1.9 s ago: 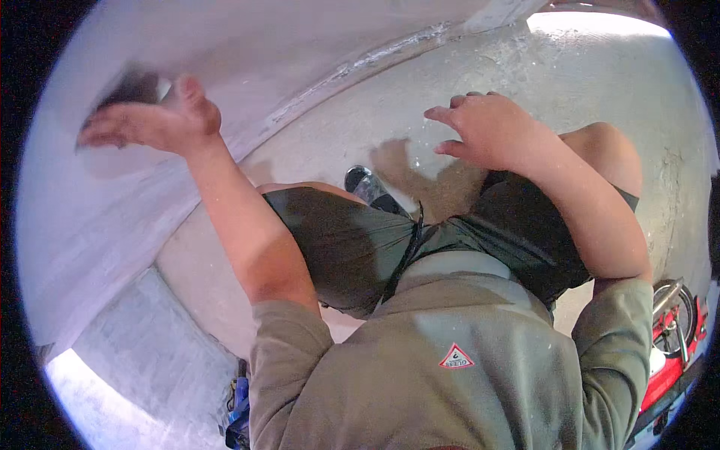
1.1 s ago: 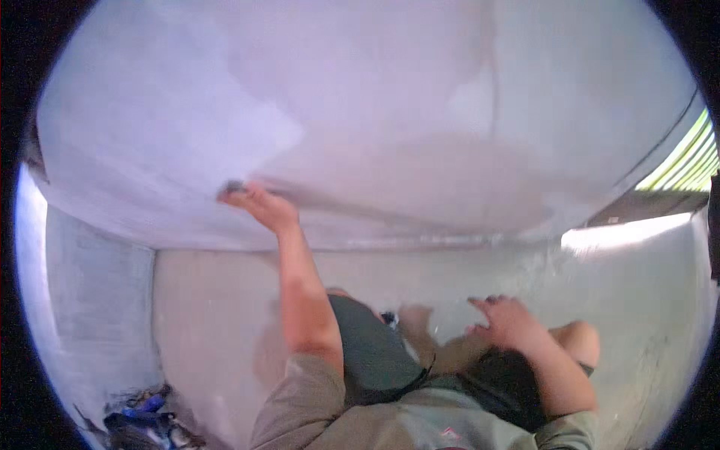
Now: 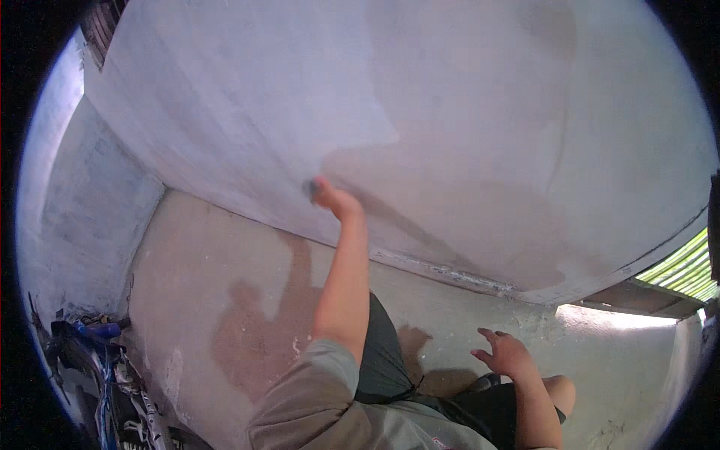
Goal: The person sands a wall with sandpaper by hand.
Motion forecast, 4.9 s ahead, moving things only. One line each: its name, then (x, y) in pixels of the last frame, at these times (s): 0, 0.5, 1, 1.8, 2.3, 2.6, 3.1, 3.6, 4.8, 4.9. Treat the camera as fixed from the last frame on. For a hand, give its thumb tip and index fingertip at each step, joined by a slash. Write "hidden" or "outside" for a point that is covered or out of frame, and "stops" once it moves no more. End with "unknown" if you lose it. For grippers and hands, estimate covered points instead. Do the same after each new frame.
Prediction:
gray piece of sandpaper: (309, 189) (310, 186) (309, 182) (310, 197) (305, 187) (297, 184) (293, 182) (305, 167) (295, 169) (295, 169)
left hand: (316, 178)/(312, 184) (312, 187)/(314, 185) (310, 189)/(314, 184) (307, 190)/(318, 188) (306, 190)/(315, 189) (306, 188)/(313, 186) (302, 188)/(308, 186) (307, 171)/(296, 165) (308, 170)/(298, 173) (308, 170)/(298, 174)

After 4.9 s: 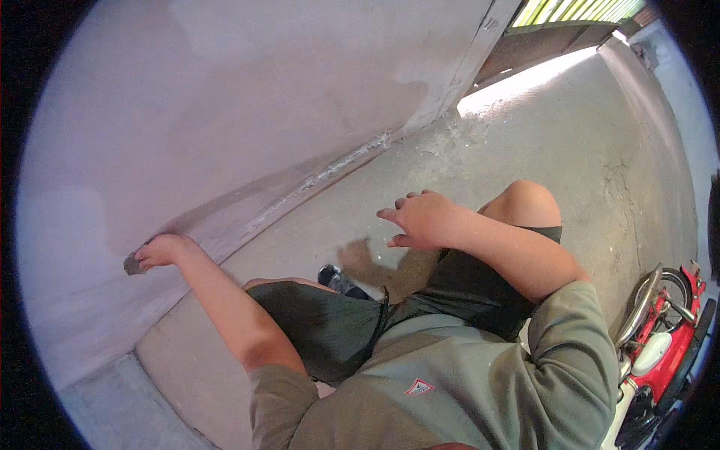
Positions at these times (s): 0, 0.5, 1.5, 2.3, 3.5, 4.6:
gray piece of sandpaper: (133, 263) (133, 263) (133, 264) (134, 261) (162, 265) (165, 255)
left hand: (136, 255)/(141, 259) (135, 253)/(138, 251) (136, 255)/(140, 250) (132, 267)/(138, 264) (142, 265)/(153, 251) (153, 252)/(172, 256)

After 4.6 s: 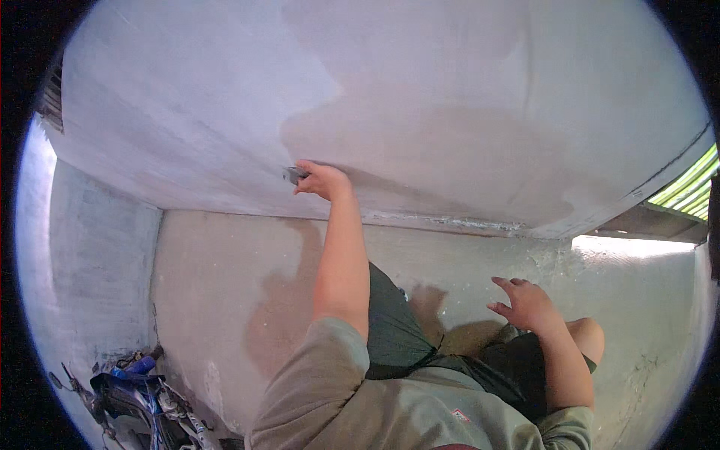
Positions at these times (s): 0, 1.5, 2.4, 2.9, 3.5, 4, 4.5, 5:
gray piece of sandpaper: (295, 174) (294, 176) (280, 168) (289, 177) (289, 173) (284, 169) (285, 172) (280, 175)
left hand: (292, 164)/(296, 181) (292, 174)/(293, 173) (283, 167)/(281, 164) (280, 170)/(291, 165) (283, 171)/(298, 169) (282, 166)/(292, 164) (277, 162)/(288, 160) (268, 166)/(281, 165)

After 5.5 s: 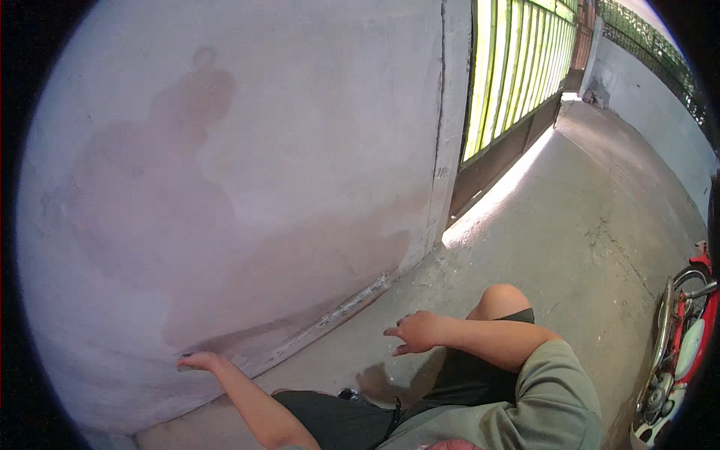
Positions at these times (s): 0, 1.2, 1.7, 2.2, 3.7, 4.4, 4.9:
gray piece of sandpaper: (184, 362) (164, 334) (171, 346) (181, 352) (184, 356) (166, 340) (171, 351)
left hand: (173, 361)/(179, 354) (174, 356)/(161, 345) (171, 356)/(165, 347) (177, 357)/(177, 353) (187, 350)/(188, 344) (182, 341)/(173, 352) (181, 359)/(180, 355)
right hand: (395, 356)/(388, 334) (394, 356)/(387, 334) (394, 355)/(386, 332) (398, 355)/(391, 334) (407, 344)/(397, 321) (405, 346)/(393, 323) (405, 350)/(394, 327)

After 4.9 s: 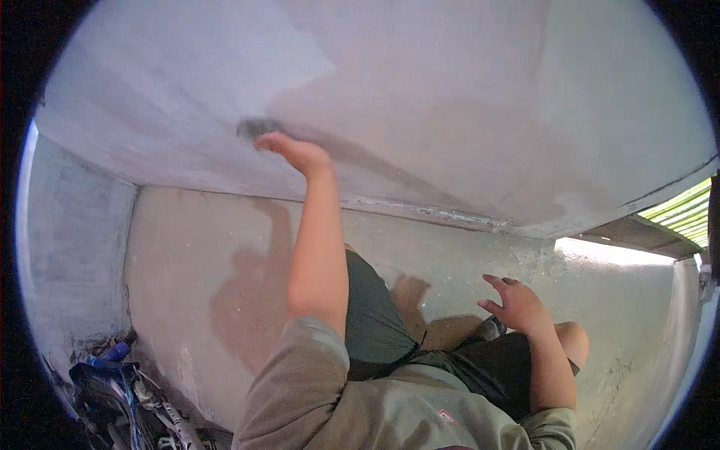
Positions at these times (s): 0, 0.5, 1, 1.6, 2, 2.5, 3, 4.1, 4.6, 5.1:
gray piece of sandpaper: (255, 128) (262, 153) (258, 156) (261, 165) (260, 142) (246, 130) (307, 88) (251, 125) (251, 125) (271, 165)
left hand: (262, 143)/(260, 139) (260, 147)/(272, 149) (254, 141)/(260, 143) (250, 142)/(258, 148) (251, 139)/(250, 141) (260, 135)/(252, 129) (347, 124)/(289, 96) (284, 122)/(252, 130) (283, 123)/(253, 131) (266, 147)/(282, 152)

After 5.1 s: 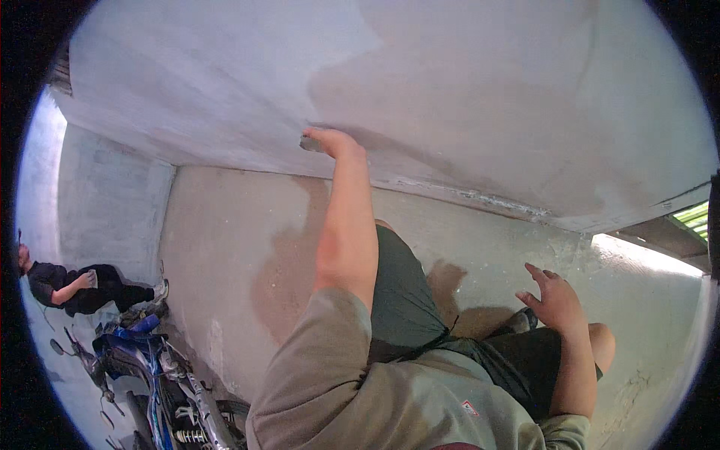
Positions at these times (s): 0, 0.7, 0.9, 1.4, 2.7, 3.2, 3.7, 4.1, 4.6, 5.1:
gray piece of sandpaper: (311, 143) (293, 112) (293, 119) (292, 130) (280, 111) (281, 118) (306, 127) (292, 122) (298, 130) (305, 136)
left hand: (305, 125)/(322, 131) (307, 115)/(309, 116) (307, 112)/(305, 116) (295, 116)/(300, 125) (293, 107)/(282, 110) (294, 114)/(297, 114) (302, 119)/(307, 118) (297, 121)/(301, 114) (309, 120)/(316, 120) (302, 129)/(312, 128)

